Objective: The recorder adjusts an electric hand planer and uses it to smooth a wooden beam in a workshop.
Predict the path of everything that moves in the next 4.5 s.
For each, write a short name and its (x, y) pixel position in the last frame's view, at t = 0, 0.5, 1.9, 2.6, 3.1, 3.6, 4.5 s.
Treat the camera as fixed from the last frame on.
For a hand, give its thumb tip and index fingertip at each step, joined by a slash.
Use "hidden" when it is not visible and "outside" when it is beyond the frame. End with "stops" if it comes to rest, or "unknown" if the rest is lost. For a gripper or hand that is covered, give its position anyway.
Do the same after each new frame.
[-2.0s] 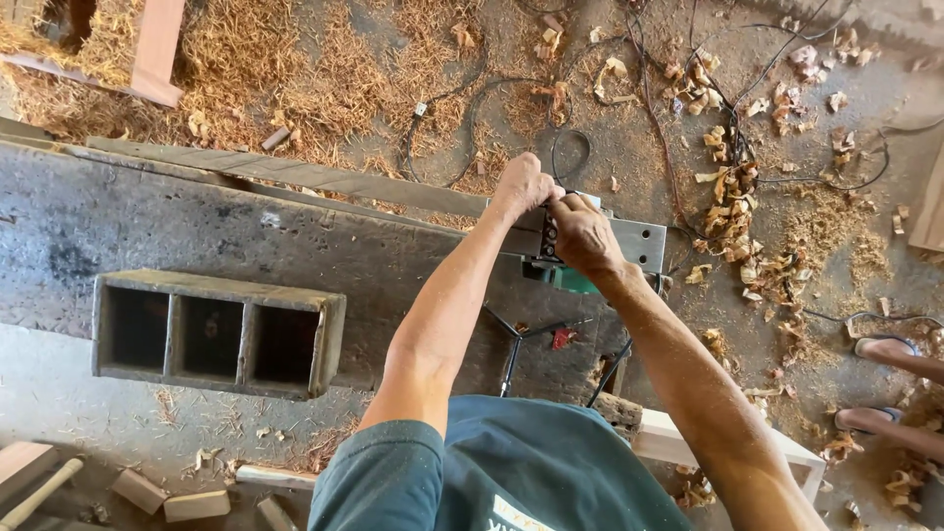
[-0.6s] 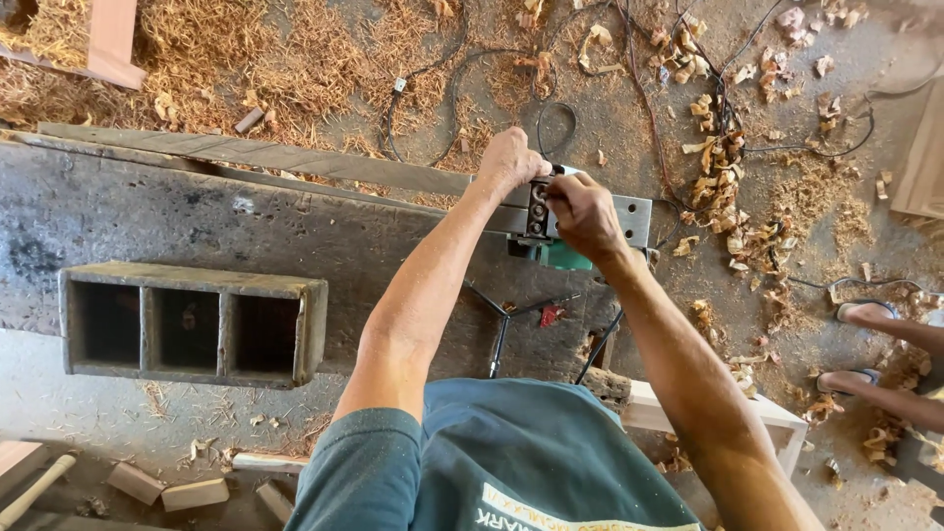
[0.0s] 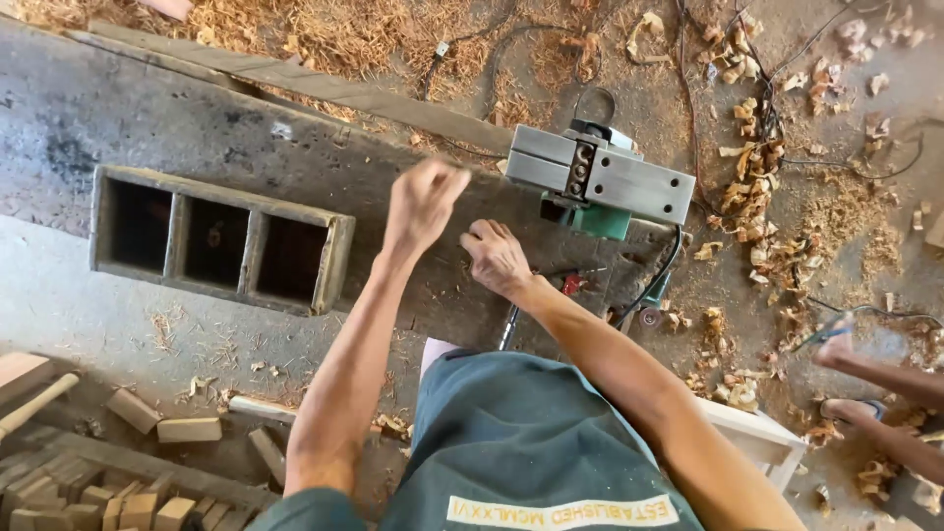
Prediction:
small metal blade bolt: hidden (452, 255) (575, 176) (575, 178) (575, 181) stops
left hand: (465, 172)/(459, 183) (429, 315)/(423, 316) (448, 259)/(457, 252) (447, 262)/(440, 235) (419, 304)/(411, 284) (409, 328)/(402, 313) (412, 325)/(406, 312)
right hand: (475, 249)/(468, 243) (467, 261)/(459, 249) (577, 178)/(587, 179) (583, 185)/(583, 181) (581, 181)/(584, 183) (585, 181)/(588, 187) (578, 186)/(579, 185)

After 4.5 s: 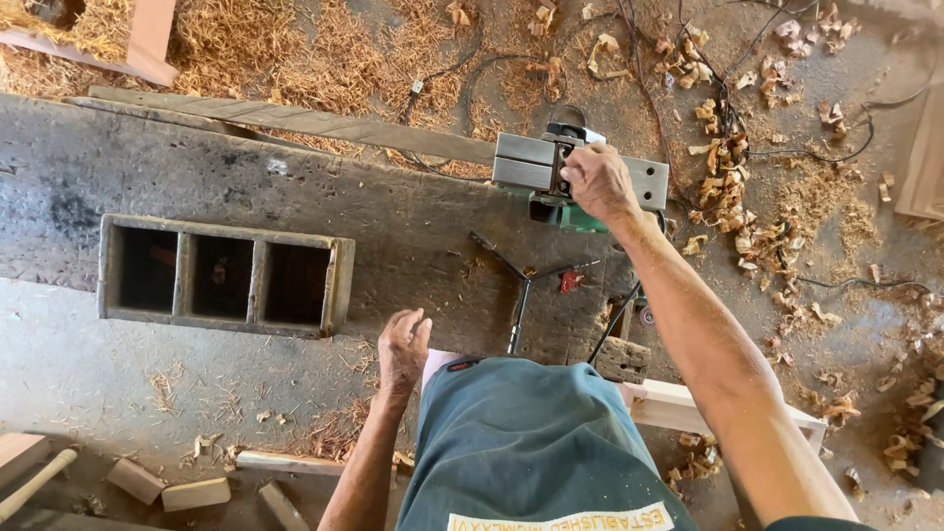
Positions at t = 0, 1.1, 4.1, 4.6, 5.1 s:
right hand: (568, 169)/(569, 168) (569, 165)/(569, 164) (552, 173)/(550, 161) (554, 167)/(551, 159) (553, 151)/(559, 158)

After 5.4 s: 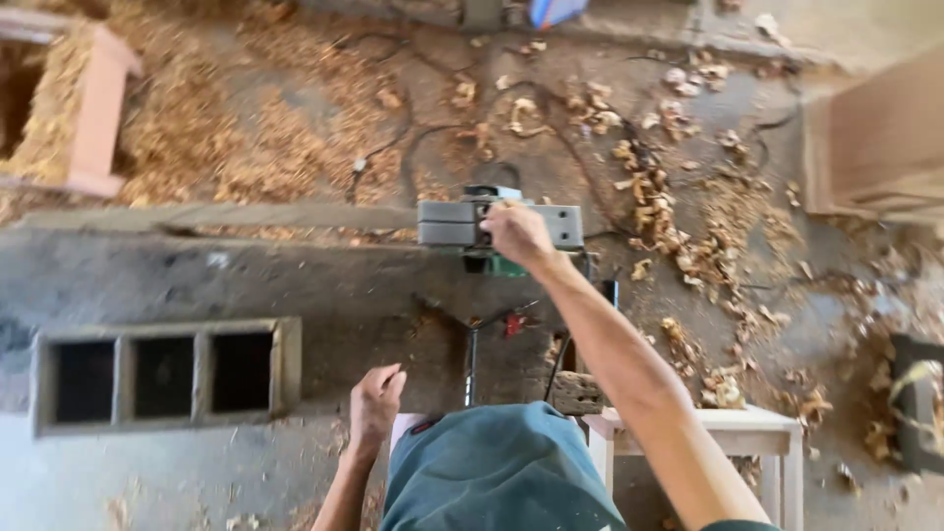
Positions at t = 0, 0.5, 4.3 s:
left hand: (400, 375)/(395, 366) (387, 400)/(382, 392) (417, 453)/(417, 453)
right hand: (486, 225)/(494, 223) (485, 230)/(490, 224) (328, 278)/(336, 269)

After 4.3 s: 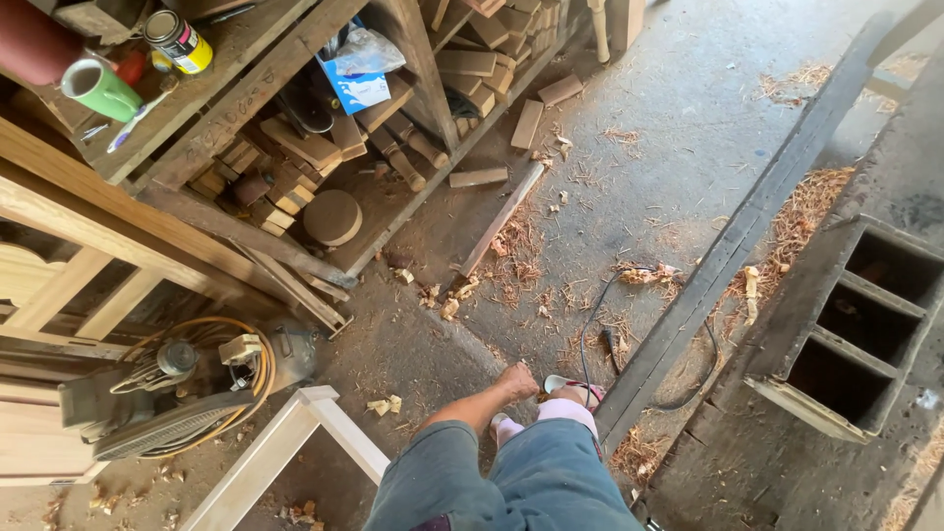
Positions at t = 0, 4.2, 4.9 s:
left hand: (526, 393)/(524, 390) (563, 383)/(556, 383) (560, 384)/(555, 385)

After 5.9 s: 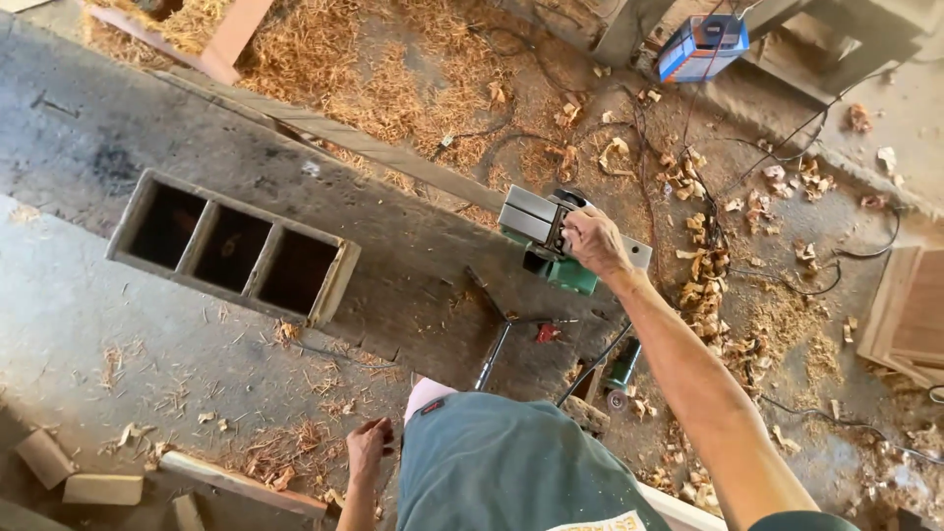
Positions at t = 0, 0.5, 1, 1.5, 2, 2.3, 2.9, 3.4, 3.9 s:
small metal blade bolt: hidden hidden (468, 301) (561, 252) (562, 253) (562, 247) stops
left hand: (384, 416)/(389, 416) (383, 408)/(388, 409) (392, 395)/(395, 390) (409, 381)/(411, 388) (440, 351)/(439, 348) (477, 300)/(469, 286) (577, 218)/(545, 215) (567, 215)/(548, 214) (567, 226)/(548, 221)
right hand: (567, 228)/(571, 226) (559, 249)/(561, 253) (471, 314)/(474, 310) (562, 258)/(567, 256) (564, 256)/(568, 253) (567, 259)/(565, 256) (565, 262)/(561, 253) (563, 248)/(567, 242) (567, 255)/(561, 244)

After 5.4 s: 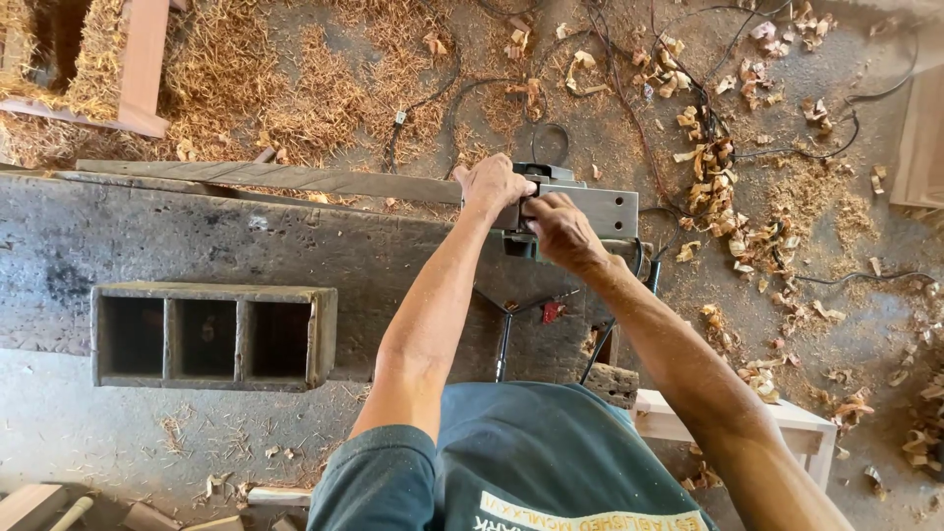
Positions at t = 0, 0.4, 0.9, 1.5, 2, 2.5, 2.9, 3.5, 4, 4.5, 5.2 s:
left hand: (528, 188)/(508, 181) (528, 189)/(509, 185) (528, 189)/(508, 183) (527, 188)/(509, 187) (528, 187)/(510, 186) (528, 185)/(508, 183) (530, 184)/(509, 184) (532, 184)/(511, 182) (530, 182)/(509, 181) (525, 206)/(523, 167) (519, 170)/(522, 170)
right hand: (538, 225)/(525, 216) (531, 228)/(528, 217) (531, 224)/(530, 210) (532, 223)/(529, 211) (541, 224)/(529, 215) (533, 220)/(533, 212) (537, 222)/(530, 212) (531, 223)/(532, 207) (538, 263)/(529, 262) (521, 317)/(514, 310) (506, 313)/(497, 307)

